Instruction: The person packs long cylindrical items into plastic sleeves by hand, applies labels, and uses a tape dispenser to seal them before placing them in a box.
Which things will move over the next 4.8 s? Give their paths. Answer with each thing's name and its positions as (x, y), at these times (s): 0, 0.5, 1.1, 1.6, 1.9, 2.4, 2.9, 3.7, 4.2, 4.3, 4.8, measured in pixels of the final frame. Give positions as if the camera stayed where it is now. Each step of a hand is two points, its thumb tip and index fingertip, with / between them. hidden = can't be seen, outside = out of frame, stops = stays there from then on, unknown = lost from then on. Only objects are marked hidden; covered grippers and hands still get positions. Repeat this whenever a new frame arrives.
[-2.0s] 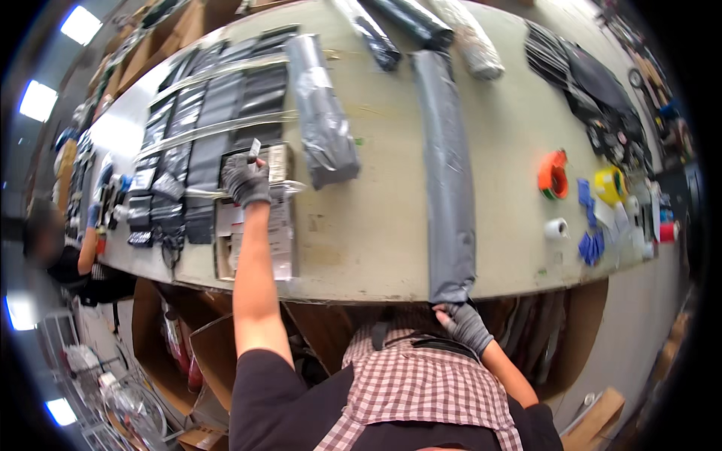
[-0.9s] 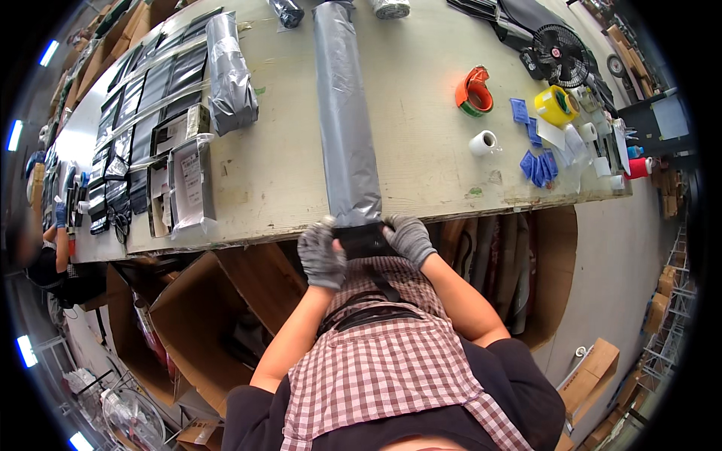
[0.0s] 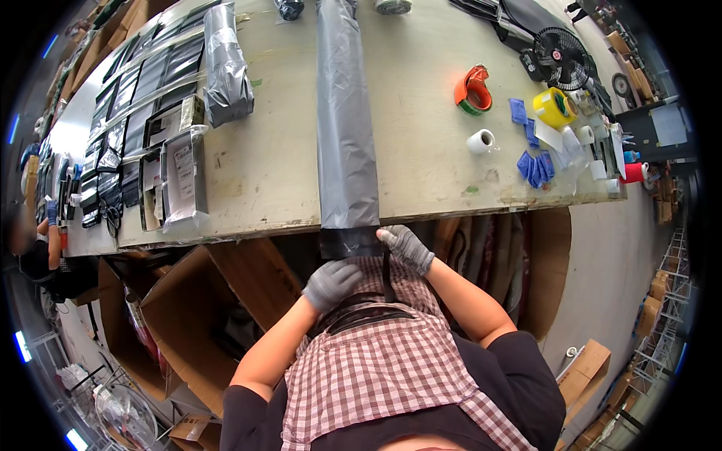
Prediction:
long gray plastic-sleeved package: (345, 118) (340, 105) (348, 100) (345, 92) (346, 100) (317, 114) (311, 120) (314, 109) stops
white shipping label: (183, 171) (183, 171) (183, 171) (183, 171) (183, 171) (183, 171) (182, 166) (277, 146) (288, 148) (288, 149) (279, 173)
left hand: (357, 281)/(361, 275) (349, 153)/(357, 128) (327, 157)/(333, 168) (383, 178)/(351, 132) (282, 206)/(277, 196) (202, 191)/(200, 190) (192, 182)/(190, 180) (269, 204)/(275, 202) (280, 205)/(285, 211) (281, 205)/(285, 211) (298, 205)/(304, 210)
right hand: (376, 231)/(383, 244) (373, 226)/(354, 220) (382, 144)/(383, 156) (377, 130)/(384, 101) (352, 144)/(371, 106) (341, 187)/(331, 169) (332, 194)/(323, 180) (306, 172)/(302, 166) (313, 173)/(308, 167) (313, 176)/(309, 168) (304, 205)/(299, 195)

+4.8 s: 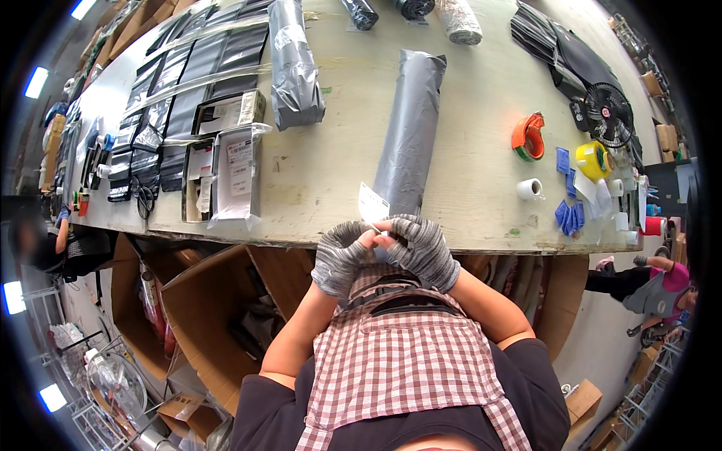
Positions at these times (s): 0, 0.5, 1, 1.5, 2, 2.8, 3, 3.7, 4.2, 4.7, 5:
long gray plastic-sleeved package: (407, 152) (407, 152) (422, 144) (411, 168) (424, 191) (378, 195) (346, 197) (357, 195) (322, 276) hidden hidden
crinkled gray package with white label: (293, 62) (293, 62) (293, 62) (293, 62) (293, 62) (293, 62) (293, 62) (293, 62) (293, 62) (293, 62) (280, 49)
white shipping label: (373, 207) (477, 109) (410, 130) (405, 186) (419, 195) (377, 184) hidden hidden hidden hidden hidden
orange tape dispenser: (528, 136) (528, 136) (528, 136) (529, 135) (424, 275) (405, 293) (346, 274) (432, 270) (462, 216) (460, 205) (452, 213)
left hand: (373, 233)/(376, 237) (296, 302)/(287, 303) (439, 164)/(443, 140) (393, 222)/(379, 171) (383, 250)/(392, 251) (362, 277)/(359, 274) (304, 279)/(285, 273) (333, 281)/(300, 252) (288, 343)/(268, 334) (341, 155)/(320, 124) (317, 99)/(286, 77)
right hand: (381, 235)/(377, 225) (469, 146)/(465, 138) (390, 169)/(397, 142) (503, 134)/(513, 143) (446, 306)/(436, 288) (412, 297)/(422, 289) (351, 269)/(359, 261) (436, 270)/(447, 265) (480, 216)/(475, 214) (474, 208)/(471, 207) (455, 222)/(451, 227)

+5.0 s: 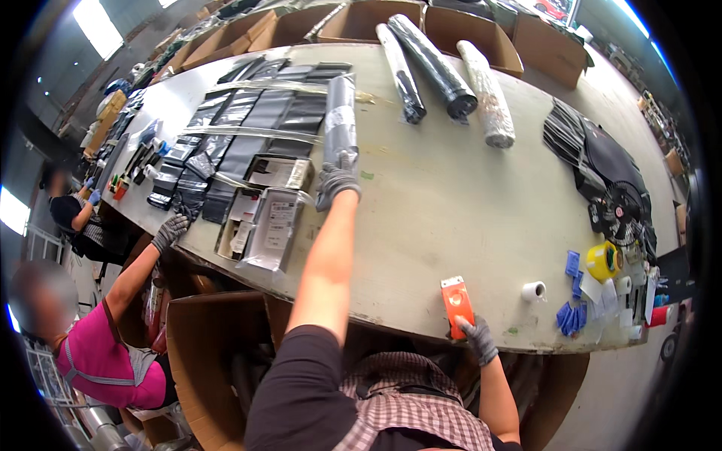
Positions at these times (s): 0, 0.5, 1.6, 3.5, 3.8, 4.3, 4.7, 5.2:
crinkled gray package with white label: (341, 126) (390, 279) (385, 274) (282, 358) (237, 395) hidden hidden hidden
orange tape dispenser: (457, 307) (415, 350) (398, 359) (495, 276) (493, 274) (486, 280) stops
left hand: (362, 181)/(340, 154) (362, 348)/(347, 307) (346, 337)/(361, 333) (263, 422)/(234, 415) (301, 406)/(291, 396) (291, 326)/(293, 320) (279, 286)/(279, 282) (284, 277)/(286, 270)
right hand: (459, 315)/(455, 319) (427, 380)/(428, 364) (403, 360)/(411, 352) (483, 293)/(500, 278) (479, 292)/(496, 277) (470, 294)/(491, 280) (465, 290)/(487, 282) (471, 293)/(493, 284)

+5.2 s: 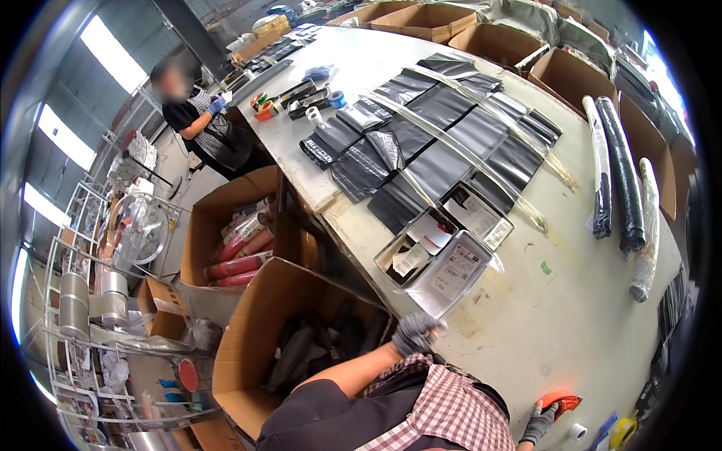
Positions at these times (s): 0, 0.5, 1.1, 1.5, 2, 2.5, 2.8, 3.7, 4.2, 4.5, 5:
orange tape dispenser: (558, 404) (566, 396) (565, 400) (570, 401) (597, 398) (603, 394) stops
left hand: (429, 322)/(434, 317) (335, 188)/(333, 170) (444, 320)/(451, 312) (461, 364)/(470, 358) (479, 355)/(488, 349) (507, 369)/(521, 364) (607, 405)/(634, 397) unknown
right hand: (540, 405)/(557, 405) (548, 396)/(566, 395) (547, 399)/(563, 397) (552, 408)/(567, 407) (580, 408)/(593, 406) (530, 445)/(543, 441) (530, 442)/(543, 435) outside outside outside outside

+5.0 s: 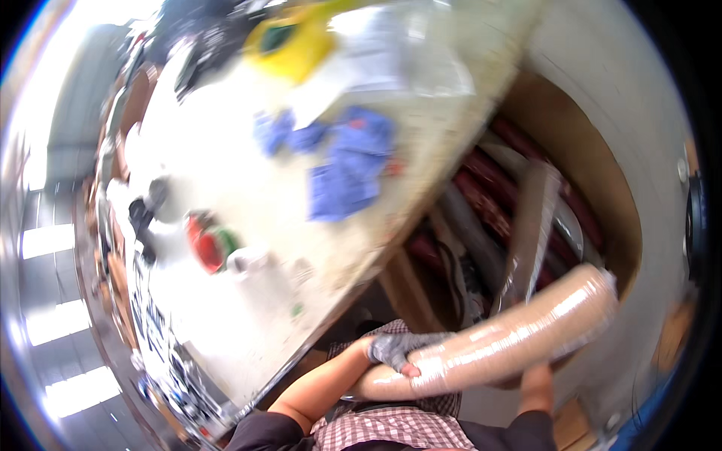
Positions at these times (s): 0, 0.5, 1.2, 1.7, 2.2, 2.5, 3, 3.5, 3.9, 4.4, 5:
brown plastic-wrapped roll: (496, 342) (145, 368) (194, 289) (206, 300) (180, 323) (180, 323) (180, 323) (190, 333) (225, 352) (237, 354) (195, 355)
brown plastic-wrapped roll: (528, 242) (217, 311) (200, 269) stops
gray plastic sleeve with black flap: hidden hidden (155, 357) (171, 351) (174, 362) (185, 397) (190, 438) (171, 325) (179, 285) (163, 291) (157, 278)
left hand: (410, 379)/(452, 340) (207, 376)/(211, 337) (232, 327)/(232, 312) (205, 374)/(200, 370) (203, 386)/(200, 384) (207, 413)/(205, 414) outside (230, 353)/(220, 342) (222, 312)/(219, 305) (202, 315)/(208, 317) (191, 316)/(182, 309)
right hand: (507, 298)/(516, 276) (257, 360)/(251, 327) (218, 285)/(190, 258) (229, 303)/(200, 287) (186, 354)/(184, 357) (194, 391)/(199, 387) (194, 410)/(193, 404) (191, 309)/(165, 282) (270, 400)/(241, 373) (285, 401)/(254, 385) (220, 371)/(209, 346)

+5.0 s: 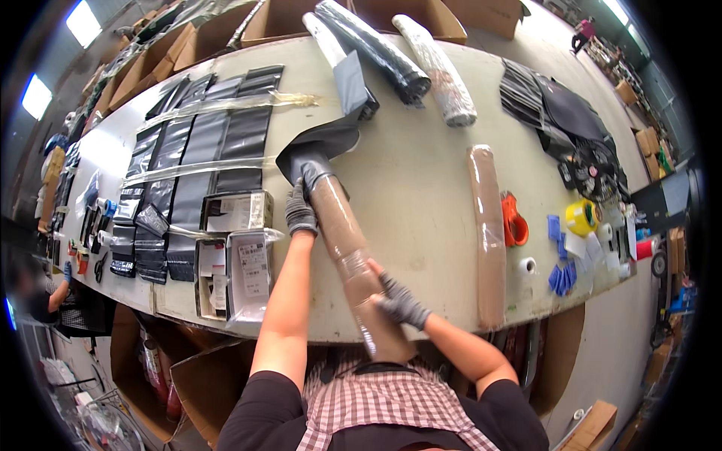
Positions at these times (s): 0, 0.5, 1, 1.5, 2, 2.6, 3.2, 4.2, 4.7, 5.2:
brown plastic-wrapped roll: (352, 262) (339, 274) (389, 311) hidden hidden hidden hidden hidden hidden hidden
gray plastic sleeve with black flap: (333, 135) (310, 163) (340, 215) (326, 201) (311, 210) (302, 217) (307, 212) (315, 220) (305, 225) (317, 198)
left hand: (299, 200)/(298, 182) (310, 242)/(307, 239) (366, 317)/(363, 314) (341, 302)/(338, 298) (246, 285)/(239, 285) (251, 297)/(248, 295) (337, 300)/(338, 292) (370, 306)/(368, 304) (321, 313)/(319, 300) (325, 278)/(330, 263)
right hand: (372, 302)/(371, 266) (349, 234)/(353, 234) (401, 326)/(406, 323) (338, 268)/(340, 262) (370, 321)/(363, 306) (354, 319)/(351, 313) (351, 313)/(349, 307) (366, 290)/(371, 301) (361, 280)/(341, 281) (347, 228)/(350, 229)

